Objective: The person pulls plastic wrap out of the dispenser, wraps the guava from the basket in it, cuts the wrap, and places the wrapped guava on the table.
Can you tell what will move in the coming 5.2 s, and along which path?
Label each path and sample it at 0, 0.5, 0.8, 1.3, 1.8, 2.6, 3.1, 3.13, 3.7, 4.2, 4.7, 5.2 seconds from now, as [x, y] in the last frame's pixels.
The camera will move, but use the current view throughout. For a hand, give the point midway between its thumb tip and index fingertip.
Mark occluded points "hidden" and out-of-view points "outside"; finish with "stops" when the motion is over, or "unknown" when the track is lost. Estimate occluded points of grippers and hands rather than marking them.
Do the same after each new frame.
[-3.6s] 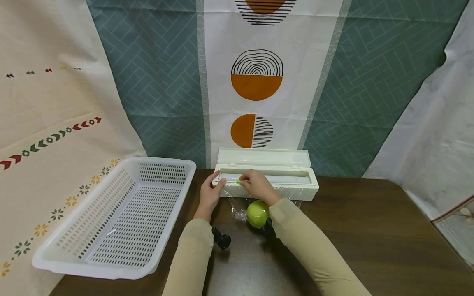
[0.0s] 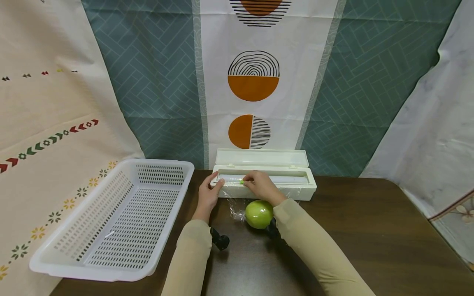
small green slide cutter: [242, 182] [243, 182] [243, 182] [244, 183] [245, 182] [245, 182] [247, 182] [247, 182] [248, 182] [249, 183] stops

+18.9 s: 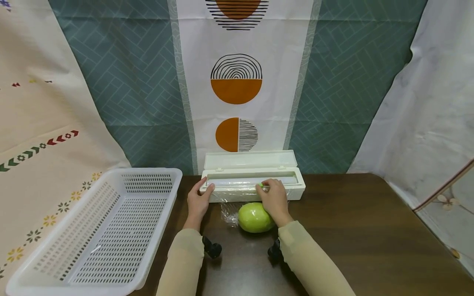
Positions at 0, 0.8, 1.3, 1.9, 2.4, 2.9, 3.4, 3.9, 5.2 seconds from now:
right hand: [257, 185] [258, 185] [258, 185] [260, 185] [261, 185] [261, 185] [262, 185] [264, 184] [267, 184]

